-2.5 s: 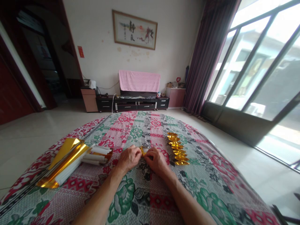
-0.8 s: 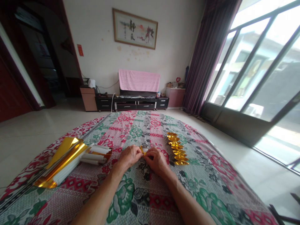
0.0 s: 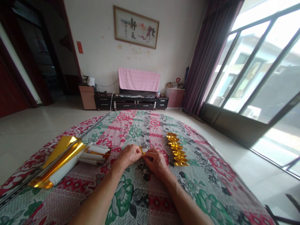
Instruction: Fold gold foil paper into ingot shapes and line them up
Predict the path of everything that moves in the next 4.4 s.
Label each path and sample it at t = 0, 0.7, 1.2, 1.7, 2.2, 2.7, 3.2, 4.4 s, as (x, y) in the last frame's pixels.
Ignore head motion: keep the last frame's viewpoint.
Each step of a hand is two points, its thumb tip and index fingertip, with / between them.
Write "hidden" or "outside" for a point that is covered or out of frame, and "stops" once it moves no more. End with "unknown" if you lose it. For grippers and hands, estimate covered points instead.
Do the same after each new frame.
left hand: (142, 154)/(140, 155) (141, 154)/(139, 155) (141, 154)/(139, 155) (139, 153)/(139, 154) (137, 153)/(138, 153) (132, 147)/(138, 147) (134, 149)/(141, 148) (138, 154)/(140, 156)

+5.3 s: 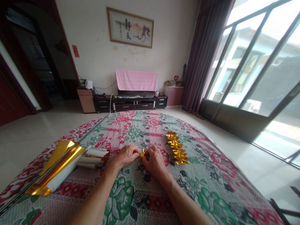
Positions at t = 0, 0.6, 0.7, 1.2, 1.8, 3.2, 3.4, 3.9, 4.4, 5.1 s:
left hand: (138, 154)/(139, 156) (138, 154)/(139, 156) (138, 154)/(139, 156) (139, 154)/(139, 155) (138, 154)/(138, 155) (133, 152)/(136, 152) (133, 148)/(135, 150) (138, 151)/(137, 152) (138, 150)/(138, 152) (138, 151)/(140, 149)
right hand: (144, 156)/(145, 156) (145, 157)/(145, 156) (145, 157)/(145, 156) (144, 157)/(145, 156) (144, 156)/(145, 156) (143, 160)/(140, 160) stops

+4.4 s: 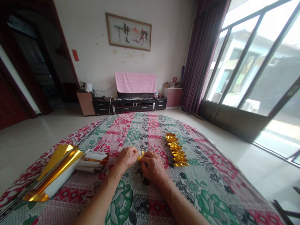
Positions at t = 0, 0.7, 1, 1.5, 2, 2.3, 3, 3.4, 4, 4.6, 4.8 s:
small folded gold foil paper: (140, 156) (141, 155) (142, 149) (146, 147) (146, 147) (146, 148) (147, 148) (148, 148) (147, 149) (150, 147) (149, 147)
left hand: (137, 153)/(137, 154) (137, 154)/(139, 152) (138, 149)/(139, 148) (144, 150)/(144, 149) (145, 152)/(145, 143) (145, 150)/(145, 143) (144, 148)/(147, 145) (145, 149)/(149, 142) (143, 150)/(149, 143) (148, 149)/(149, 149) (147, 150)/(148, 149)
right hand: (144, 163)/(139, 163) (144, 162)/(140, 162) (148, 156)/(147, 153) (153, 148)/(151, 147) (149, 152)/(148, 147) (149, 151)/(149, 148) (149, 153)/(146, 149) (148, 154)/(146, 148) (147, 154)/(146, 148) (151, 149)/(151, 145) (150, 149)/(151, 145)

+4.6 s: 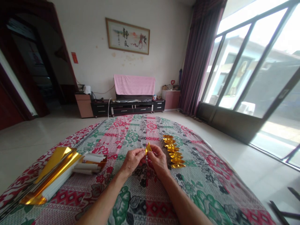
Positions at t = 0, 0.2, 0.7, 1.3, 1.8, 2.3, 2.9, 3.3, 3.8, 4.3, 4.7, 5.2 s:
small folded gold foil paper: (148, 149) (147, 149) (146, 151) (146, 152) (144, 153) (145, 158) (145, 156) (145, 156) (145, 156) (147, 151) stops
left hand: (146, 151)/(147, 151) (145, 152)/(146, 151) (144, 153)/(144, 155) (144, 154)/(143, 156) (143, 155)/(142, 156) (143, 158)/(144, 159) (145, 158)/(143, 161) (144, 158)/(141, 162) (146, 157)/(144, 160) (145, 154)/(144, 157) stops
right hand: (148, 151)/(149, 147) (148, 151)/(148, 147) (148, 151)/(147, 146) (148, 152)/(145, 150) (149, 149)/(146, 154) (146, 151)/(145, 154) (148, 150)/(145, 154) (148, 150)/(146, 154) (149, 150)/(147, 154) (147, 153)/(146, 150) stops

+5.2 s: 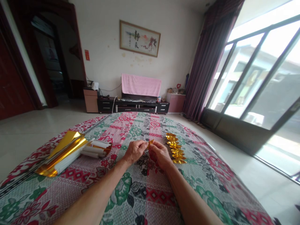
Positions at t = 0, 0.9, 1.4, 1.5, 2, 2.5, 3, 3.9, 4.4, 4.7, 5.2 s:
small folded gold foil paper: (150, 143) (150, 148) (150, 149) (148, 148) (148, 145) (148, 144) (148, 144) (147, 144) (147, 147) stops
left hand: (147, 143)/(148, 150) (148, 145)/(149, 151) (148, 146)/(148, 152) (147, 145)/(146, 152) (148, 149)/(149, 148) (146, 147)/(147, 142) (146, 147)/(147, 142) (146, 147)/(147, 144) (148, 147)/(146, 149) (148, 148)/(147, 150) (148, 150)/(144, 154)
right hand: (151, 145)/(149, 144) (152, 143)/(151, 147) (155, 142)/(153, 149) (153, 142)/(151, 149) (149, 146)/(147, 145) (147, 148)/(145, 143) (147, 148)/(145, 144) (148, 147)/(146, 144) (148, 148)/(146, 146) (149, 145)/(148, 145) (148, 147)/(147, 148)

